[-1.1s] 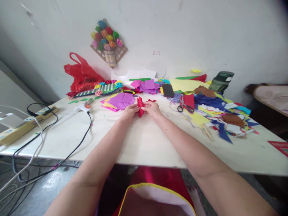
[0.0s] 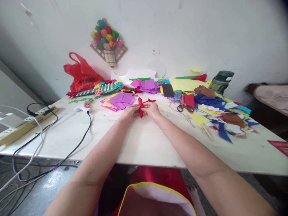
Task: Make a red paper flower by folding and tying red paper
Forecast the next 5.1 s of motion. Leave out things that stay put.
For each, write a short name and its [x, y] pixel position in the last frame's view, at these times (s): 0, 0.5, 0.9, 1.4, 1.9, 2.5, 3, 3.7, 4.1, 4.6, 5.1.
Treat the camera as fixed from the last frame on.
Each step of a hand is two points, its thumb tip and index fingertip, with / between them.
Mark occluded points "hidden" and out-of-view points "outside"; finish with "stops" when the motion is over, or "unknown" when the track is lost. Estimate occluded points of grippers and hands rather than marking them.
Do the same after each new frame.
left hand: [140, 107]/[143, 106] [142, 107]/[144, 106] [142, 107]/[143, 106] [141, 107]/[142, 107] [144, 109]/[144, 108] [145, 106]/[143, 109] [142, 107]/[141, 110] [145, 110]/[144, 104] [144, 110]/[145, 107] [142, 107]/[143, 108] [142, 106]/[143, 110]
right hand: [141, 109]/[141, 105] [141, 110]/[141, 106] [141, 110]/[140, 106] [142, 105]/[143, 105] [142, 104]/[144, 105] [145, 103]/[146, 103] [143, 104]/[145, 105] [146, 104]/[148, 104] [146, 104]/[148, 105] [144, 101]/[146, 104] [144, 104]/[146, 105]

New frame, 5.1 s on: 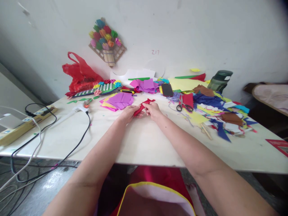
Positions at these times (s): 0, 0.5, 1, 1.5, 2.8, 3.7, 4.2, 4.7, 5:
stack of folded red paper: [139, 110] [138, 111] [138, 111] [131, 102] [130, 103] [126, 102] stops
folded red paper strip: [148, 101] [148, 101] [148, 101] [148, 101] [136, 100] [131, 99] stops
folded red paper strip: hidden hidden hidden hidden [144, 102] [143, 104] [140, 106] [145, 108] [142, 111]
left hand: [141, 106]/[142, 109] [143, 107]/[142, 110] [143, 107]/[140, 109] [132, 100]/[132, 102] [130, 101]/[131, 102] [126, 100]/[126, 101] stops
right hand: [143, 103]/[145, 105] [142, 103]/[144, 106] [141, 103]/[144, 107] [153, 103]/[152, 103] [139, 111]/[134, 109] [149, 105]/[146, 103] [142, 108]/[138, 104] [147, 108]/[144, 108] [143, 110]/[140, 110]

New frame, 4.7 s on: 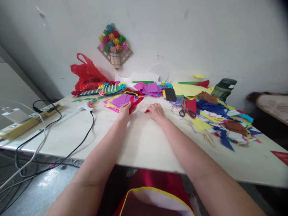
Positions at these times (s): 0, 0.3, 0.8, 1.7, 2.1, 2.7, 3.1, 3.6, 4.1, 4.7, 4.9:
stack of folded red paper: [131, 104] [132, 104] [137, 105] [141, 107] [140, 107] [138, 106] [138, 105] [137, 112] stops
folded red paper strip: [138, 102] [139, 103] [143, 107] [143, 112] [143, 112] [144, 111] [146, 111] [153, 113] [152, 113] stops
folded red paper strip: [148, 111] [145, 113] [147, 118] stops
left hand: [131, 101]/[131, 103] [132, 102]/[132, 104] [139, 104]/[136, 106] [143, 106]/[140, 108] [142, 106]/[139, 108] [140, 104]/[138, 107] [139, 103]/[138, 106] [141, 110]/[140, 112] stops
right hand: [150, 111]/[147, 111] [146, 112]/[143, 113] [147, 109]/[147, 99] [148, 110]/[148, 104] [147, 112]/[146, 111] [147, 111]/[144, 111] [147, 111]/[146, 112] [149, 111]/[152, 112] stops

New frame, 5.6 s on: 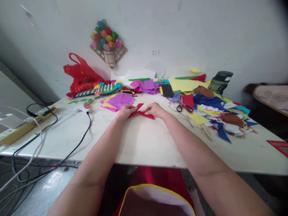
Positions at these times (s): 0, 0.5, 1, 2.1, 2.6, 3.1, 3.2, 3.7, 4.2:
folded red paper strip: [145, 113] [145, 114] [145, 114] [145, 114] [145, 108] [144, 111] [143, 112] [146, 104] [142, 105]
folded red paper strip: [146, 115] [146, 116] [146, 116] [146, 116] [145, 109] [144, 113] [144, 113] [146, 105] [142, 105]
left hand: [139, 107]/[136, 110] [139, 108]/[136, 109] [139, 107]/[136, 109] [139, 107]/[137, 109] [135, 103]/[136, 104] [138, 104]/[137, 106] [138, 104]/[137, 105] [136, 103]/[137, 104] [135, 105]/[136, 105]
right hand: [146, 114]/[144, 113] [146, 115]/[144, 114] [146, 115]/[144, 114] [144, 117]/[146, 115] [143, 108]/[148, 108] [141, 110]/[144, 110] [141, 111]/[145, 111] [145, 105]/[148, 106] [141, 106]/[143, 107]

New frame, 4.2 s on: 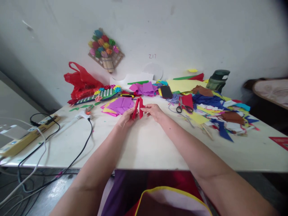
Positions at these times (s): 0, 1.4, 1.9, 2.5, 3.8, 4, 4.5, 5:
stack of folded red paper: [135, 109] [137, 110] [137, 111] [137, 112] [138, 111] [138, 112] [140, 112] [140, 112]
left hand: [134, 108]/[136, 108] [136, 108]/[139, 107] [136, 108]/[138, 108] [138, 109]/[140, 107] [138, 109]/[138, 110] [139, 108]/[138, 110] [141, 108]/[138, 107] [143, 111]/[141, 114]

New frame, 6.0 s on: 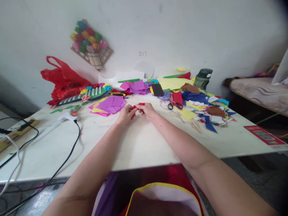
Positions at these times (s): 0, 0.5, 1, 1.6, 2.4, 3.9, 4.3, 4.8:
stack of folded red paper: [135, 110] [137, 109] [137, 111] [137, 109] [136, 107] [124, 102] [121, 100] [124, 102]
folded red paper strip: [136, 110] [137, 109] [137, 111] [138, 109] [136, 107] [125, 102] [121, 100] [124, 102]
folded red paper strip: [136, 110] [137, 109] [137, 111] [138, 109] [136, 107] [125, 102] [121, 101] [124, 103]
thin purple string: hidden hidden hidden [160, 99] [153, 102] [141, 105] stops
left hand: [139, 109]/[134, 111] [140, 108]/[138, 111] [139, 110]/[137, 112] [139, 109]/[136, 113] [136, 107]/[136, 109] [125, 101]/[126, 101] [120, 102]/[122, 100] [124, 102]/[124, 101]
right hand: [135, 105]/[138, 109] [137, 103]/[140, 107] [138, 102]/[141, 108] [146, 96]/[143, 104] [151, 101]/[150, 101] [137, 111]/[136, 113] [121, 127]/[120, 121] [151, 101]/[153, 103]

